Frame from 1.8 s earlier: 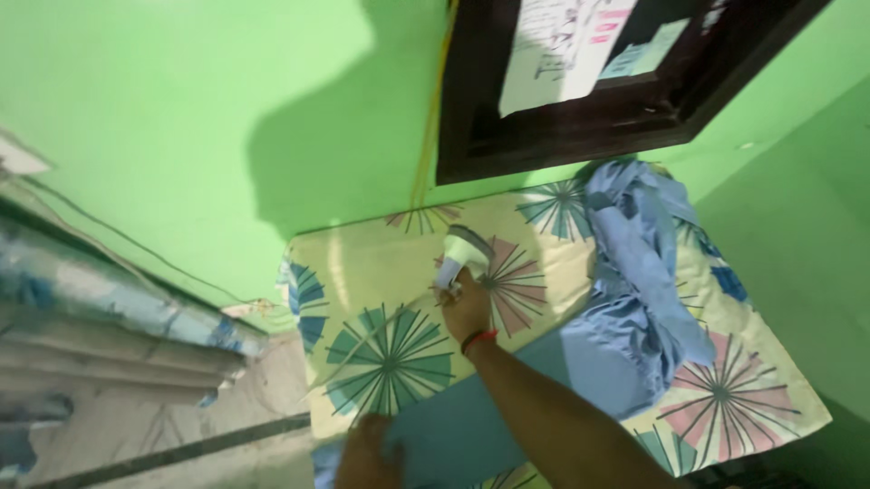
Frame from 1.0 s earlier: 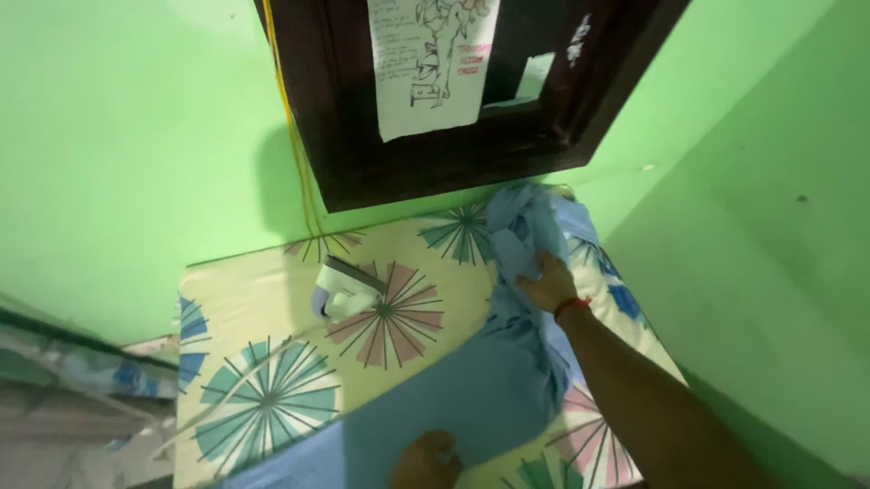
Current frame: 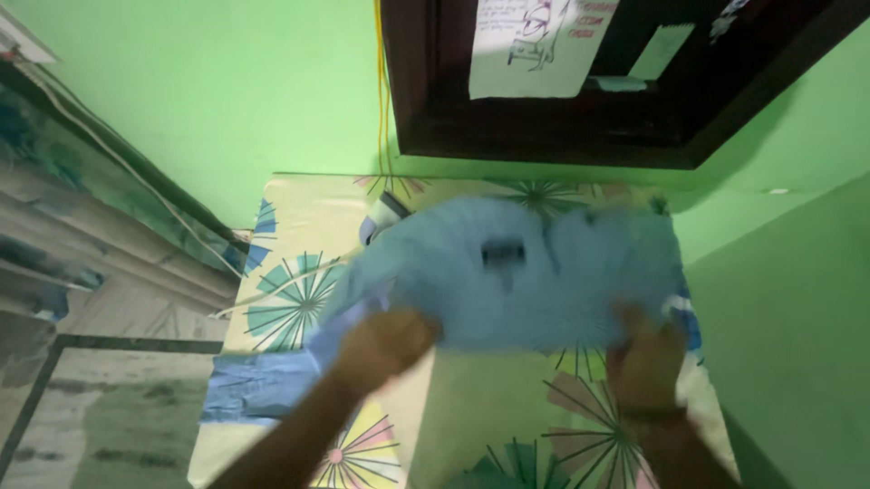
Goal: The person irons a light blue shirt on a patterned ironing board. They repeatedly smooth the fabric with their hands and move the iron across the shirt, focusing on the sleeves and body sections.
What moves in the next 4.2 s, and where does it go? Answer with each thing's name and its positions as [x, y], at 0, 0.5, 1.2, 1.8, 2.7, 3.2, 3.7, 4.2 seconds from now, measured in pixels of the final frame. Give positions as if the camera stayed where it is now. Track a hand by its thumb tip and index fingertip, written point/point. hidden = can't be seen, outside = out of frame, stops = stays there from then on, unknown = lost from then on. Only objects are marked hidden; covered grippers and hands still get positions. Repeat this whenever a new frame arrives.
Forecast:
white and purple iron: [383, 216] [383, 216] [383, 216] [384, 203] [473, 442] [552, 425] [531, 424] [515, 428]
light blue shirt: [503, 272] [474, 333] [467, 326] [476, 292] [492, 336] [488, 329] [483, 317] [487, 316]
left hand: [413, 344]/[427, 331] [431, 450]/[429, 433] [437, 408]/[430, 357] [305, 352]/[293, 331] [402, 411]/[373, 423] [405, 440]/[422, 418] [399, 435]/[399, 425] [411, 442]/[407, 430]
right hand: [619, 326]/[612, 303] [574, 423]/[598, 400] [492, 405]/[502, 371] [381, 210]/[394, 218] [509, 429]/[501, 426] [607, 429]/[593, 438] [580, 429]/[565, 444] [557, 431]/[552, 449]

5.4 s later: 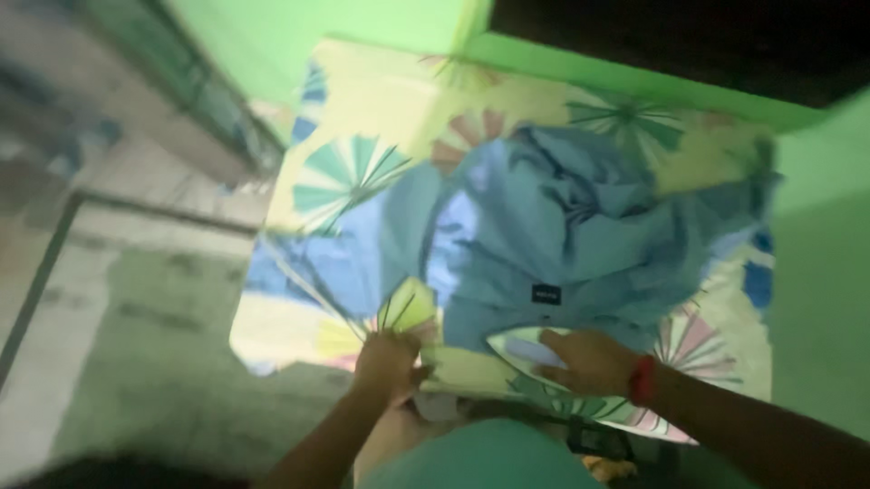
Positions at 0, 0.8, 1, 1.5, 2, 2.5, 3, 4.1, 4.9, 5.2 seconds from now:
white and purple iron: [540, 356] [484, 332] [477, 330] [481, 325] [591, 353] [558, 343] [538, 325] [548, 349] [468, 317] [533, 337]
light blue shirt: [544, 244] [544, 244] [544, 244] [544, 244] [532, 247] [537, 245] [563, 237] [537, 228] stops
left hand: [431, 364]/[410, 348] [449, 376]/[369, 322] [452, 382]/[371, 322] [458, 388]/[372, 324] [452, 373]/[447, 333] [469, 350]/[440, 308] [498, 341]/[470, 298] [447, 367]/[387, 322] [454, 371]/[377, 326] [456, 373]/[379, 330]
right hand: [537, 360]/[537, 333] [470, 329]/[477, 307] [463, 323]/[472, 304] [469, 319]/[479, 302] [580, 348]/[584, 331] [546, 335]/[548, 314] [534, 318]/[544, 304] [542, 352]/[534, 328] [453, 304]/[467, 290] [523, 336]/[528, 320]

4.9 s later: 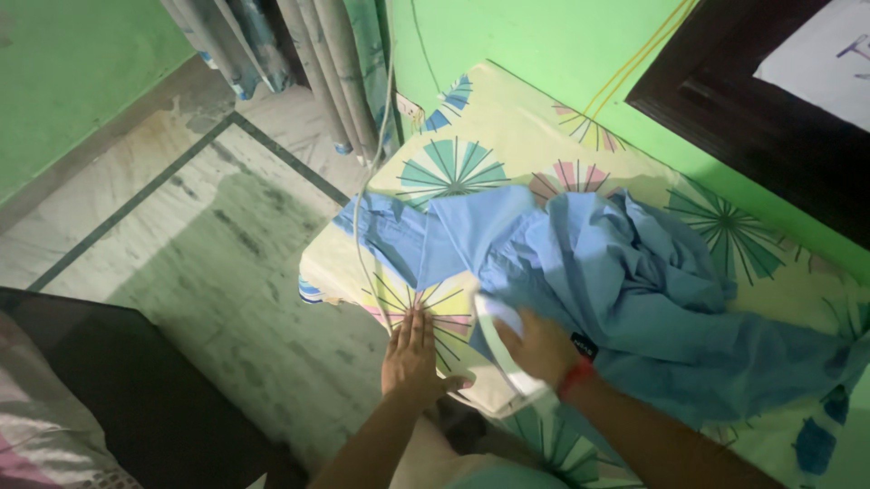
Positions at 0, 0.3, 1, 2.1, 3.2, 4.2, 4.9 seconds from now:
white and purple iron: [506, 342] [559, 389] [579, 435] outside [652, 474] [562, 398] [514, 370]
light blue shirt: [612, 292] [612, 292] [621, 315] [621, 319] [624, 334] [636, 323] [608, 301]
left hand: [471, 383]/[423, 309] [472, 386]/[422, 313] [489, 389]/[500, 339] [507, 390]/[495, 338] [477, 386]/[475, 341] [468, 387]/[486, 346] [446, 397]/[467, 361]
right hand: [498, 322]/[515, 318] [552, 382]/[560, 373] [574, 425]/[581, 414] outside [639, 453]/[643, 442] [559, 393]/[568, 383] [506, 364]/[518, 349]

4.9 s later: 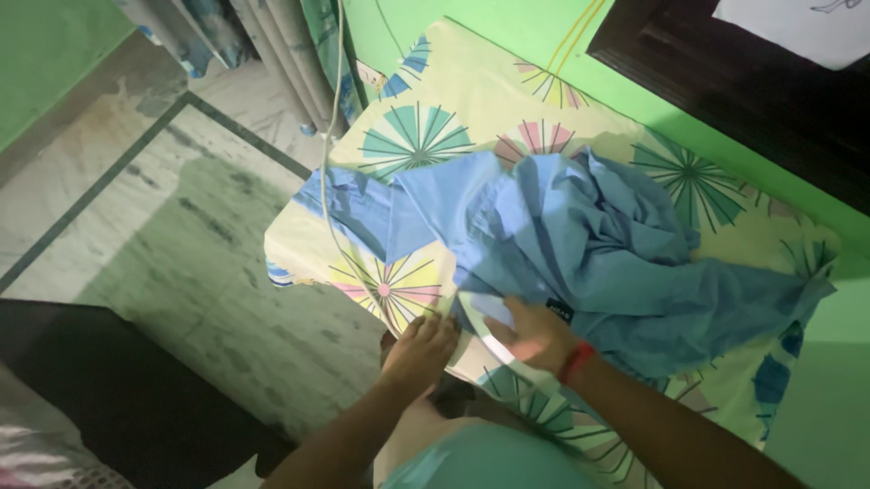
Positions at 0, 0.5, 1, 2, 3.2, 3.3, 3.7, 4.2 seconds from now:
white and purple iron: [498, 331] [489, 311] [488, 317] [654, 463] [516, 380] [535, 406] outside [538, 418]
light blue shirt: [578, 251] [578, 251] [578, 251] [625, 298] [597, 283] [599, 281] [589, 279] [588, 285]
left hand: [435, 364]/[453, 328] [437, 367]/[457, 332] [435, 368]/[452, 334] [523, 362]/[511, 312] [468, 343]/[492, 310] [466, 343]/[490, 309] [458, 340]/[485, 305] [457, 339]/[480, 305]
right hand: [490, 326]/[501, 312] [482, 299]/[502, 296] [481, 302]/[500, 299] [668, 448]/[677, 456] [531, 367]/[543, 375] [556, 395]/[572, 404] [642, 486]/outside [558, 408]/[573, 418]

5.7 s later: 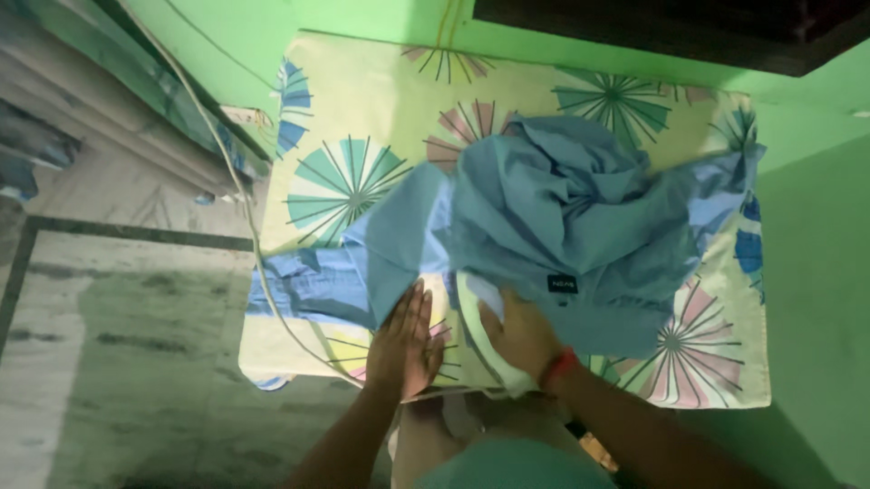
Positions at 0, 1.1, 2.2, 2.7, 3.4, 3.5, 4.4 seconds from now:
white and purple iron: [489, 326] [575, 355] [626, 331] [402, 116] [394, 90] [396, 95] [380, 98]
light blue shirt: [557, 224] [551, 231] [559, 193] [559, 193] [559, 193] [559, 193] [548, 231]
left hand: [439, 340]/[425, 293] [481, 334]/[469, 294] [475, 363]/[472, 332] [261, 286]/[264, 274] [366, 279]/[367, 254] [382, 288]/[388, 272] [467, 312]/[457, 319]
right hand: [483, 306]/[498, 298] [573, 341]/[586, 335] [648, 305]/[627, 314] [395, 161]/[393, 132] [382, 138]/[385, 111] [398, 150]/[404, 123] [641, 327]/[647, 333]

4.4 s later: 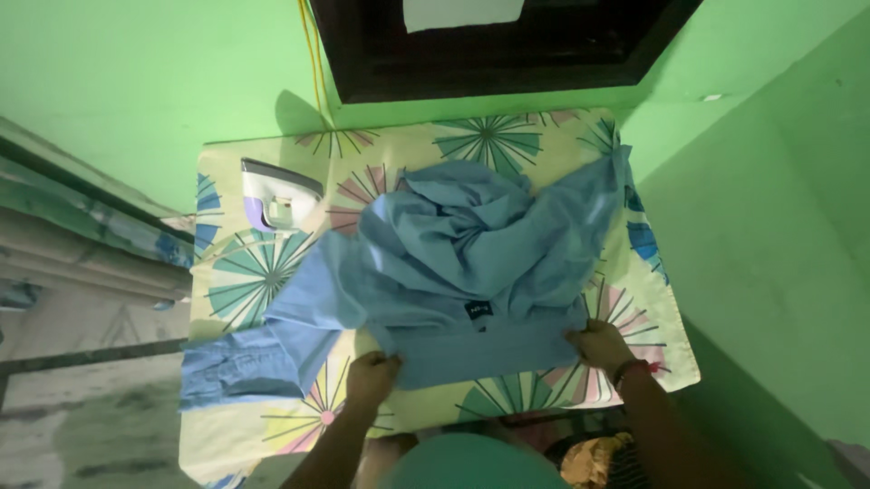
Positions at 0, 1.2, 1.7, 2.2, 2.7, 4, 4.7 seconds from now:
white and purple iron: [277, 197] [277, 197] [277, 197] [277, 197] [277, 197] [277, 197] [275, 167]
light blue shirt: [462, 265] [442, 213] [437, 207] [465, 219] [628, 220] [457, 237] [459, 255]
left hand: [399, 359]/[395, 368] [415, 292]/[411, 287] [392, 255]/[388, 239] [415, 266]/[413, 257] [505, 321]/[504, 308] [370, 333]/[357, 295] [274, 187]/[267, 194]
right hand: [568, 333]/[577, 338] [576, 193]/[574, 184] [557, 173]/[551, 165] [496, 184]/[497, 192] [559, 136]/[558, 119] [366, 274]/[352, 259] [403, 322]/[402, 305]

